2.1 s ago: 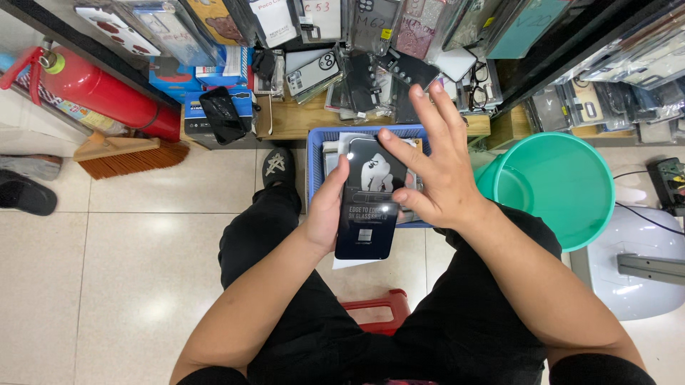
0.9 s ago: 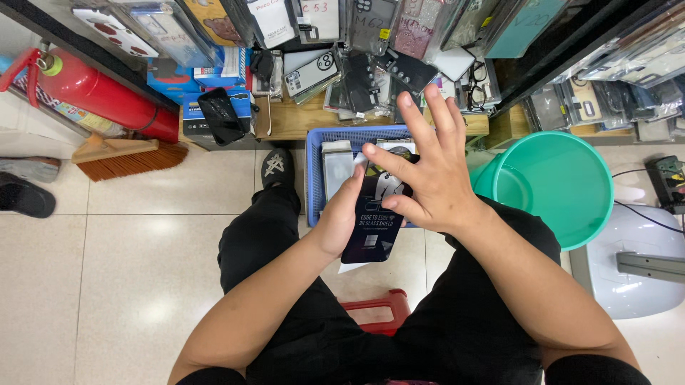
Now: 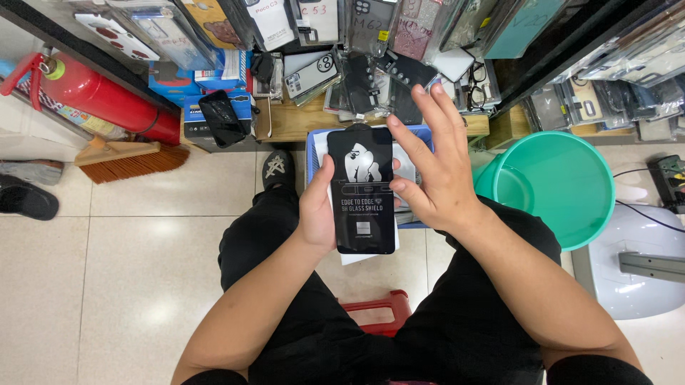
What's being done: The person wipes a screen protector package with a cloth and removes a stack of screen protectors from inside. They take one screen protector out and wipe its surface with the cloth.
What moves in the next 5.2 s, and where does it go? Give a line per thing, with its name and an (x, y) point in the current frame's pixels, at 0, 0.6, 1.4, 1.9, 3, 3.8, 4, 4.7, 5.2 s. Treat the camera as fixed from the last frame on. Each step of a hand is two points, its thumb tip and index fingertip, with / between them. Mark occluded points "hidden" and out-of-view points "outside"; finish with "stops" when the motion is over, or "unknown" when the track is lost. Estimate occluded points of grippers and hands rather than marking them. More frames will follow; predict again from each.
black glass screen protector: (362, 190) (320, 161) (292, 150) (308, 156) (314, 159) (369, 192) (380, 200) (381, 190) (426, 171)
white paper sleeve: (362, 256) (341, 228) (322, 212) (328, 221) (332, 224) (350, 212) (360, 211) (363, 175) (349, 189)
left hand: (327, 155)/(384, 153) (277, 133)/(347, 126) (242, 127)/(292, 102) (254, 129)/(274, 95) (264, 134)/(277, 98) (353, 168)/(363, 124) (382, 185)/(379, 130) (401, 201)/(351, 121) (365, 163)/(335, 116)
right hand: (399, 185)/(389, 119) (377, 219)/(353, 162) (378, 250)/(346, 197) (375, 254)/(341, 208) (379, 262)/(344, 215) (393, 220)/(357, 185) (404, 200)/(369, 163) (394, 168)/(387, 118) (468, 114)/(402, 102)

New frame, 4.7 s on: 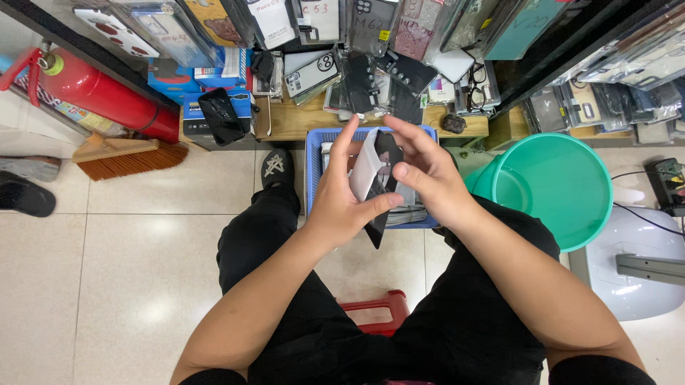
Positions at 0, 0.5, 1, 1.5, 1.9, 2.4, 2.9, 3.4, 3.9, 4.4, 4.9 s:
black glass screen protector: (382, 189) (427, 171) (424, 178) (424, 173) (426, 171) (426, 172) (422, 174) (437, 162) (453, 131) (436, 137) (427, 140)
white paper sleeve: (364, 173) (350, 187) (354, 190) (354, 189) (355, 190) (355, 190) (356, 188) (371, 194) (363, 199) (369, 183) (364, 179)
left hand: (401, 200)/(352, 120) (366, 162)/(337, 115) (365, 161)/(347, 120) (362, 160)/(346, 120) (363, 160)/(345, 121) (364, 160)/(346, 122) (365, 161)/(357, 126) (366, 174)/(371, 144) (372, 168)/(375, 166) (370, 171)/(381, 165) (373, 171)/(380, 164)
right hand: (395, 167)/(388, 117) (470, 113)/(404, 101) (475, 133)/(410, 106) (470, 122)/(412, 99) (474, 119)/(420, 96) (475, 122)/(419, 98) (468, 136)/(415, 106) (490, 128)/(463, 85) (527, 93)/(496, 83) (506, 94)/(483, 92) (496, 98)/(474, 94)

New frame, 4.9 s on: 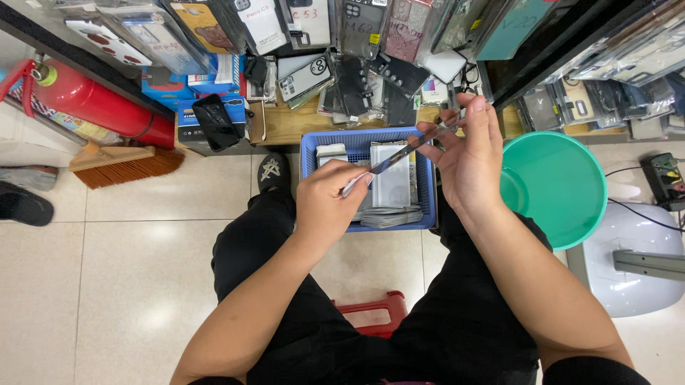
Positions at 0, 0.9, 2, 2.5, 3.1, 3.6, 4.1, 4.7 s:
black glass screen protector: (415, 144) (370, 160) hidden hidden hidden hidden hidden hidden
white paper sleeve: (354, 184) (368, 218) (361, 205) (355, 187) (349, 168) (397, 195) (351, 206) (336, 171)
left hand: (363, 176)/(370, 169) (362, 171)/(365, 177) (359, 165)/(361, 155) (355, 160)/(350, 166) (285, 129)/(313, 135) (372, 184)/(362, 206) (352, 165)/(344, 194) (297, 108)/(307, 112)
right hand: (482, 102)/(460, 98) (377, 157)/(376, 126) (373, 178)/(372, 162) (368, 175)/(369, 149) (343, 221)/(345, 234) (399, 155)/(392, 174) (383, 159)/(373, 175) (348, 140)/(368, 151)

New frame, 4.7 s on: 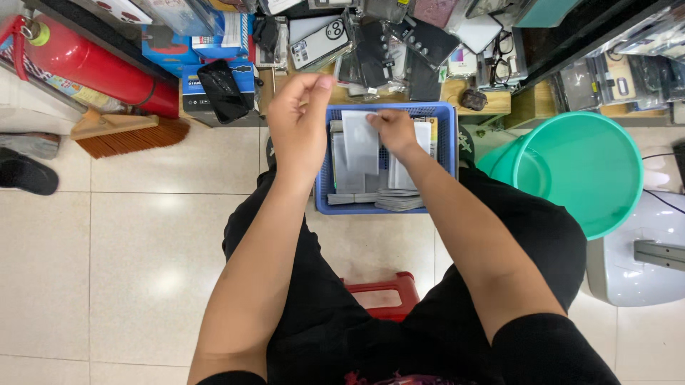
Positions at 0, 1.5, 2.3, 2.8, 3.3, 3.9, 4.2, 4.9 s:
black glass screen protector: hidden hidden hidden (397, 80) (382, 60) (453, 146) (471, 144) (442, 173)
white paper sleeve: (410, 155) (397, 104) (390, 116) (397, 142) (381, 144) (432, 217) (436, 230) (420, 258)
left hand: (326, 79)/(335, 84) (352, 110)/(348, 95) (369, 63)/(415, 42) (371, 102)/(444, 107) (355, 97)/(426, 111) (424, 164)/(476, 169) (436, 195)/(476, 192) (414, 154)/(474, 168)
right hand: (369, 115)/(390, 128) (402, 104)/(404, 101) (373, 155)/(372, 176) (380, 189)/(377, 190) (399, 177)/(386, 163) (510, 164)/(422, 101) (551, 84)/(472, 70) (515, 81)/(449, 88)

